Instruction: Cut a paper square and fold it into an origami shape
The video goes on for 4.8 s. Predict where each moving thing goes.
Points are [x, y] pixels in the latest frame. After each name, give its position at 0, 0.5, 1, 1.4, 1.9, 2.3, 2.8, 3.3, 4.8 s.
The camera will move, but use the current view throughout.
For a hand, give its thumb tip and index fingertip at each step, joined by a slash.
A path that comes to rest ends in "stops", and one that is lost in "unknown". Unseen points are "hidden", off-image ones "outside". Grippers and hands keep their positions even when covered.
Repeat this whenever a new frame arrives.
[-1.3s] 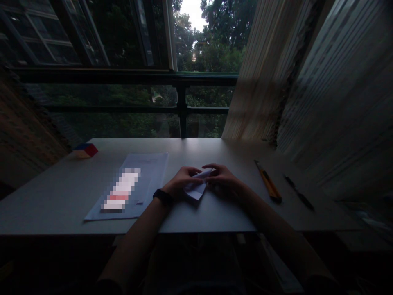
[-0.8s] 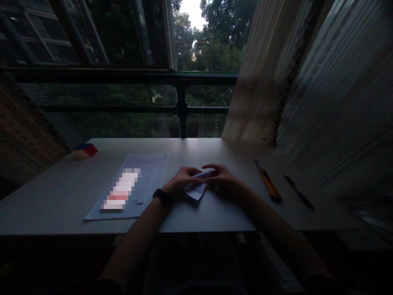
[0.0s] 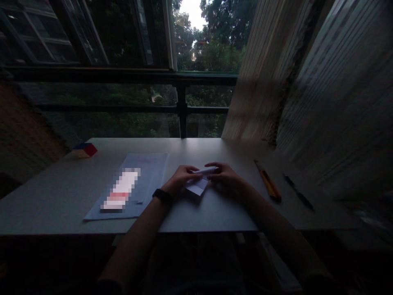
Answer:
folded white origami paper: [200, 182] [199, 182] [200, 183] [199, 183] [200, 182] [199, 182] [199, 184] [199, 184] [198, 160]
left hand: [203, 176]/[201, 172] [202, 172]/[201, 174] [202, 173]/[201, 174] [203, 174]/[201, 175] [203, 177]/[202, 170] [199, 170]/[199, 171] [202, 173]/[200, 174] [198, 163]/[202, 169] [195, 162]/[195, 167]
right hand: [209, 179]/[205, 167] [209, 179]/[205, 167] [208, 180]/[205, 168] [209, 182]/[204, 170] [211, 179]/[206, 169] [210, 180]/[205, 169] [211, 185]/[203, 174] [209, 180]/[208, 180] [199, 166]/[201, 166]

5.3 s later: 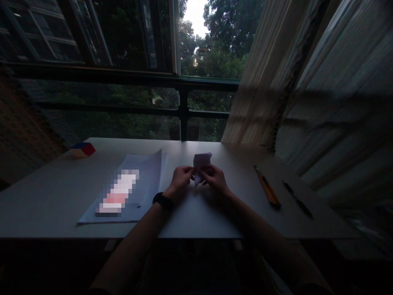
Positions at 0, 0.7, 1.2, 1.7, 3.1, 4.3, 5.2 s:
right hand: [199, 172]/[200, 170] [202, 171]/[203, 170] [203, 170]/[204, 169] [204, 171]/[205, 168] [207, 167]/[206, 167] [210, 165]/[208, 168] [205, 170]/[203, 172]

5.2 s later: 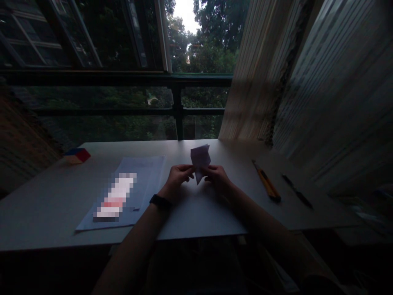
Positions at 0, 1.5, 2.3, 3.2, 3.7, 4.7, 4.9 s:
folded white origami paper: [200, 161] [201, 160] [197, 158] [196, 157] [195, 157] [190, 159] [191, 159]
right hand: [202, 168]/[201, 171] [201, 170]/[200, 172] [199, 171]/[198, 174] [198, 173]/[196, 178] [196, 173]/[197, 179] [194, 178]/[198, 185] [194, 179]/[199, 185]

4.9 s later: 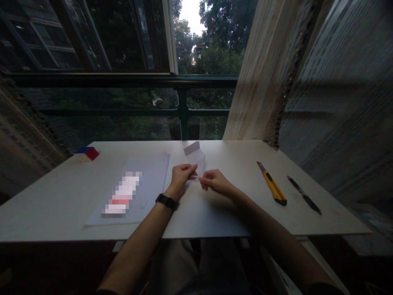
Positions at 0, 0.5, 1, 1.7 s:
folded white origami paper: [196, 159] [205, 166] [204, 168] [202, 169]
left hand: [198, 165]/[196, 172] [205, 172]/[202, 176] [205, 173]/[202, 178] [205, 176]/[202, 182]
right hand: [199, 179]/[204, 185] [205, 171]/[211, 175] [209, 166]/[212, 171] [209, 164]/[209, 173]

